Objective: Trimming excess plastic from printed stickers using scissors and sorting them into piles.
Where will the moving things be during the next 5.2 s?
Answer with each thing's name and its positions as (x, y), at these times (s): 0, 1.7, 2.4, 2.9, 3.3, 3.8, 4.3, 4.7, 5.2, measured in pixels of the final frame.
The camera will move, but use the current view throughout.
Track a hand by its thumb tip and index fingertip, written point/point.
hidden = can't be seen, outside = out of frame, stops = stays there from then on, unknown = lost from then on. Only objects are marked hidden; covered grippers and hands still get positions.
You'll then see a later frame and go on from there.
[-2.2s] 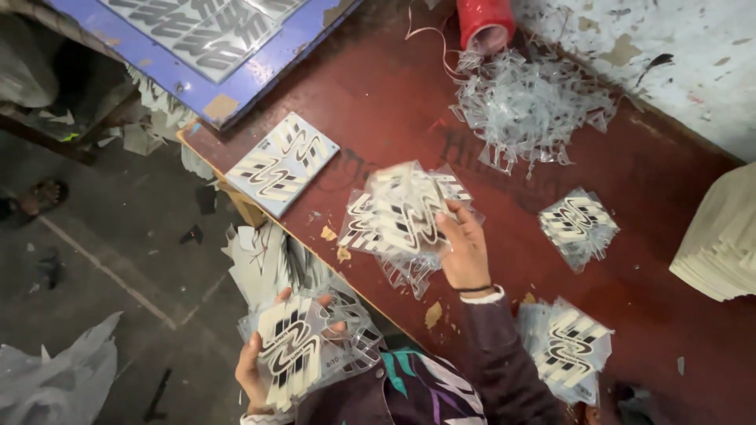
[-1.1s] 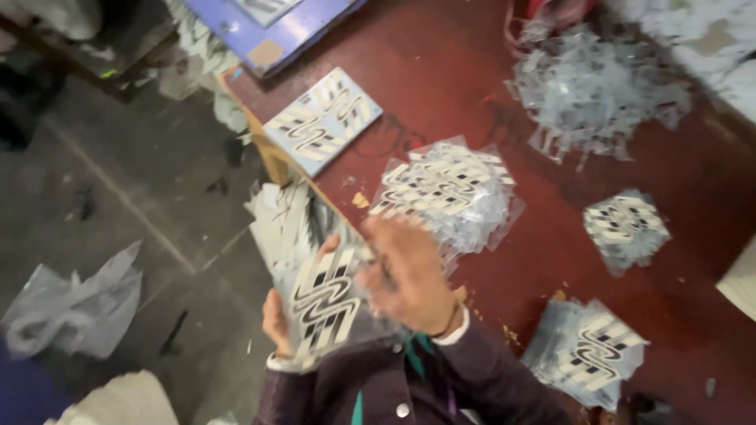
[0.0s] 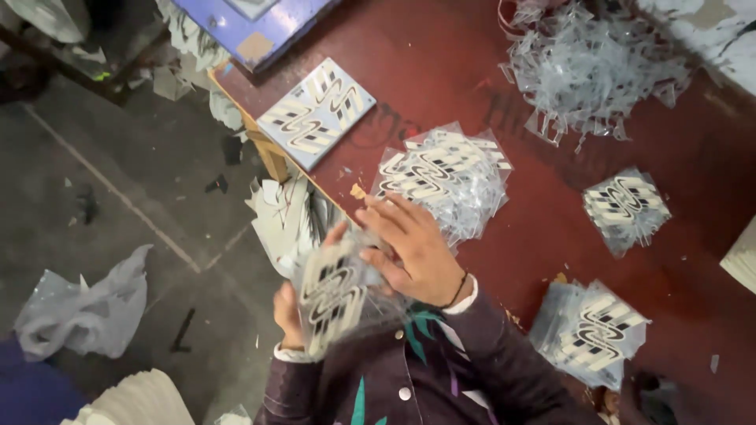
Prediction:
stack of printed plastic stickers: (337, 293) (410, 307) (426, 274) (347, 242) (327, 146) (404, 126) (432, 132) (440, 126) (444, 149)
rusty scissors with cloth-wrapped handles: hidden hidden outside (539, 374) (487, 318) (401, 225) (414, 220) (428, 223) (435, 229)
left hand: (293, 279)/(342, 222) (402, 307)/(422, 281) (415, 271)/(422, 252) (345, 247)/(350, 230) (318, 153)/(319, 125) (350, 131)/(380, 80) (414, 147)/(430, 87) (422, 133)/(437, 99) (451, 149)/(451, 138)
right hand: (368, 260)/(367, 231) (434, 325)/(433, 302) outside unknown

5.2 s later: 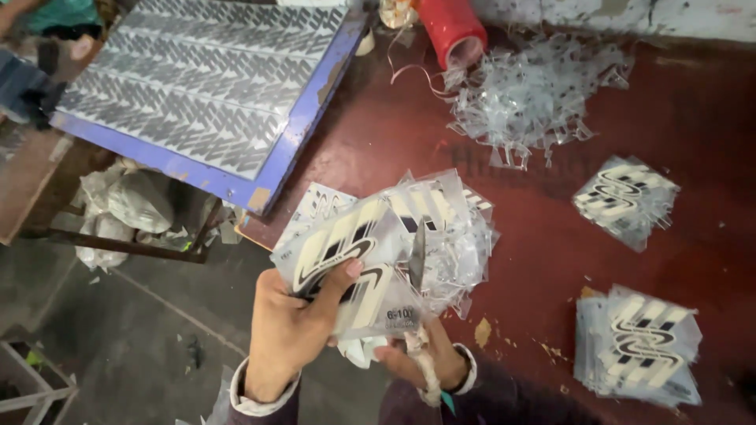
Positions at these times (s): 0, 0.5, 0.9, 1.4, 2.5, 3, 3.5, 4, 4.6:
stack of printed plastic stickers: (352, 269) (352, 270) (360, 277) (386, 266) (432, 255) (378, 247) (388, 273) (333, 254) (349, 349)
rusty scissors with cloth-wrapped handles: (418, 316) (425, 309) (428, 307) (444, 295) (471, 277) (515, 307) (439, 299) (545, 288) (520, 340)
left hand: (355, 268)/(358, 256) (360, 271)/(363, 259) (367, 273)/(372, 253) (394, 265)/(400, 244) (445, 245)/(437, 239) (382, 244)/(384, 241) (398, 267)/(402, 258) (354, 259)/(354, 256) (353, 349)/(356, 345)
right hand: (385, 360)/(388, 308) (400, 348)/(401, 309) (394, 351)/(395, 311) (430, 326)/(415, 289) (452, 299)/(462, 292) (500, 340)/(501, 328) (436, 374)/(425, 317) (512, 311)/(506, 322) (529, 382)/(534, 331)

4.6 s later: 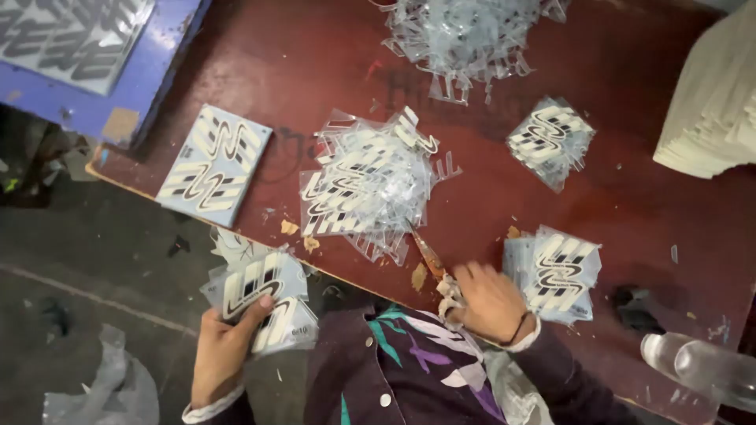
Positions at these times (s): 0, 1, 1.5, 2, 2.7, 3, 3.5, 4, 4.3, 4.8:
stack of printed plastic stickers: (262, 301) (281, 322) (309, 302) (572, 284) (549, 275) stops
rusty scissors with cloth-wrapped handles: (437, 272) (442, 278) (442, 278) (442, 278) (467, 256) (445, 277) stops
stack of printed plastic stickers: hidden hidden hidden hidden hidden hidden (262, 272) (249, 273) (181, 295) (223, 318)
left hand: (267, 303)/(270, 297) (282, 328)/(286, 324) (308, 305)/(310, 292) (429, 307)/(423, 297) (307, 326)/(304, 313) (286, 318)/(286, 303) (242, 257)/(281, 243) (210, 259)/(246, 250) (128, 290)/(182, 256) (179, 305)/(219, 283)
right hand: (446, 311)/(453, 264) (403, 164)/(398, 128) (404, 192)/(401, 149) (585, 296)/(594, 283) (435, 252)/(447, 225) (350, 205)/(349, 184) (259, 320)/(259, 302) (307, 265)/(315, 226) (306, 262)/(319, 226) (242, 273)/(240, 256)

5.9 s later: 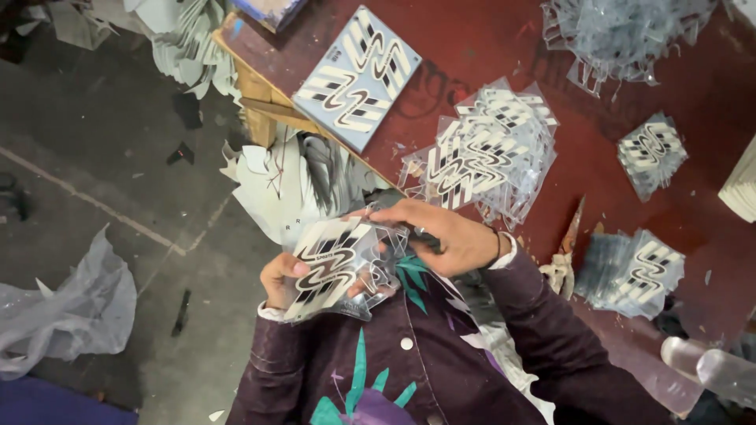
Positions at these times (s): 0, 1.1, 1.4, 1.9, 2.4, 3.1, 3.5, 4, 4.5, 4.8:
stack of printed plastic stickers: (333, 268) (321, 262) (308, 251) (322, 259) (361, 270) (359, 255) (350, 249) (368, 237) (350, 239) (334, 248)
left hand: (297, 262)/(334, 243) (286, 263)/(332, 218) (267, 254)/(279, 246) (270, 230)/(335, 200) (320, 247)/(368, 206) (325, 233)/(383, 201) (306, 217)/(362, 191) (338, 201)/(381, 178) (310, 209)/(360, 178) (287, 226)/(335, 175)
right hand: (414, 247)/(374, 220) (398, 215)/(421, 185) (405, 224)/(426, 186) (477, 212)/(482, 197) (381, 223)/(390, 180) (401, 242)/(422, 201) (445, 186)/(467, 148) (494, 214)/(483, 202) (437, 210)/(461, 181) (478, 197)/(488, 180)

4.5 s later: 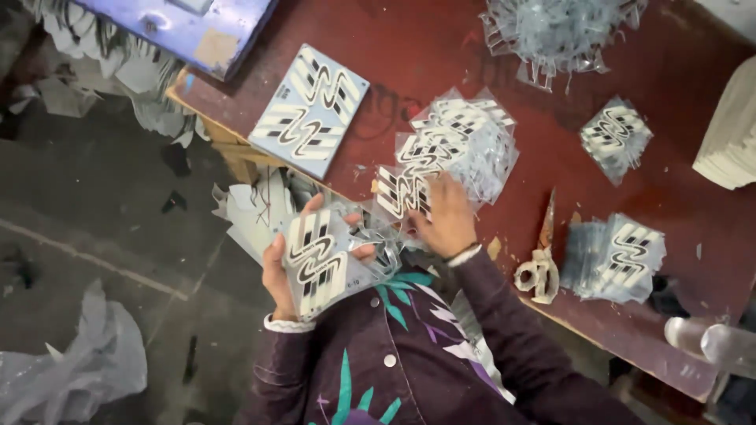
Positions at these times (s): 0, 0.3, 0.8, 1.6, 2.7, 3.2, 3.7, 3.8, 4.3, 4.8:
rusty scissors with cloth-wrapped handles: (542, 251) (542, 251) (542, 251) (542, 251) (542, 251) (542, 251) (542, 251) (542, 251) (531, 253) (509, 255)
stack of printed plastic stickers: (323, 257) (307, 269) (334, 252) (323, 257) (330, 268) (331, 267) (322, 283) (327, 281) (356, 267) (380, 212)
left hand: (277, 236)/(323, 197) (255, 257)/(298, 198) (315, 253)/(347, 217) (266, 248)/(312, 203) (296, 257)/(320, 209) (304, 257)/(317, 212) (275, 276)/(310, 229) (278, 278)/(322, 222) (337, 279)/(367, 207) (369, 260)/(397, 209)
right hand: (408, 213)/(424, 181) (448, 193)/(454, 175) (341, 267)/(337, 231) (378, 267)/(356, 247) (414, 233)/(415, 206) (421, 235)/(418, 214) (350, 249)/(355, 197) (357, 251)/(353, 216) (513, 282)/(528, 274) (491, 290)/(483, 283)

